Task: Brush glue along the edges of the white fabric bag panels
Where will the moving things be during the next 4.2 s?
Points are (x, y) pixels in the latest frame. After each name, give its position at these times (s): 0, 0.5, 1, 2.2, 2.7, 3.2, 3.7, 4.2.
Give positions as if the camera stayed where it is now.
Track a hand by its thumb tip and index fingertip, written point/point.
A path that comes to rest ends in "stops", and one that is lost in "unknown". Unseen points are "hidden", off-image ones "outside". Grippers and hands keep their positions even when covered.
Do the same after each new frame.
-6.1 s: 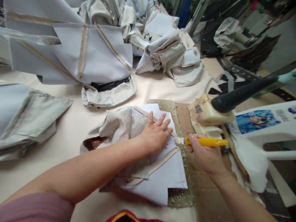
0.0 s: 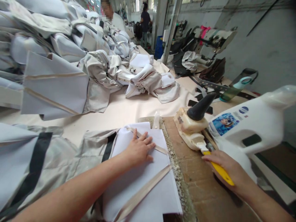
yellow-handled glue brush: (216, 165) (238, 153) (226, 155) (176, 135) (184, 154) (189, 170) (197, 202) outside
left hand: (153, 158)/(156, 145) (153, 145)/(161, 135) (156, 139)/(158, 129) (156, 151)/(155, 141) (156, 151)/(155, 140) (160, 189)/(160, 169) stops
right hand: (208, 167)/(201, 159) (219, 146)/(220, 147) (215, 150)/(215, 148) (168, 134)/(169, 140) (173, 151)/(174, 157) (176, 166)/(177, 175) (181, 193)/(183, 202) (184, 207)/(181, 211)

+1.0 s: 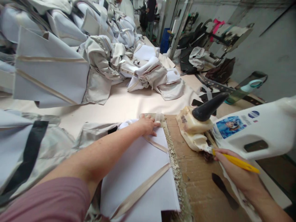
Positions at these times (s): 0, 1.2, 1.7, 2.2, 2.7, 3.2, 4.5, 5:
yellow-handled glue brush: (230, 159) (179, 135) (186, 154) (191, 172) (196, 204) outside hidden (209, 166)
white bag panel with grey lining: (129, 170) (129, 167) (127, 167) (128, 165) (125, 163) (125, 163) (88, 181) (132, 174)
left hand: (157, 136)/(160, 126) (156, 149)/(156, 138) (157, 149)/(156, 137) (159, 187)/(160, 167) (158, 187)/(160, 167) (158, 186)/(160, 167) (88, 98)/(103, 100) (159, 151)/(160, 140)
right hand: (219, 152)/(218, 151) (171, 133)/(171, 139) (175, 150)/(175, 157) (177, 165)/(178, 174) (181, 193)/(182, 202) (183, 208)/(179, 210) unknown

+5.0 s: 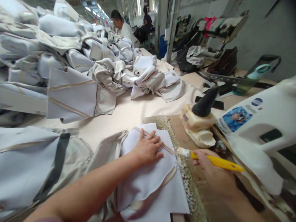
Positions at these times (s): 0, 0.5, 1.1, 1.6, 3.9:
yellow-handled glue brush: (212, 160) (194, 146) (180, 134) (181, 137) (203, 195)
left hand: (163, 150)/(163, 140) (165, 153)/(163, 147) (167, 152)/(167, 146) stops

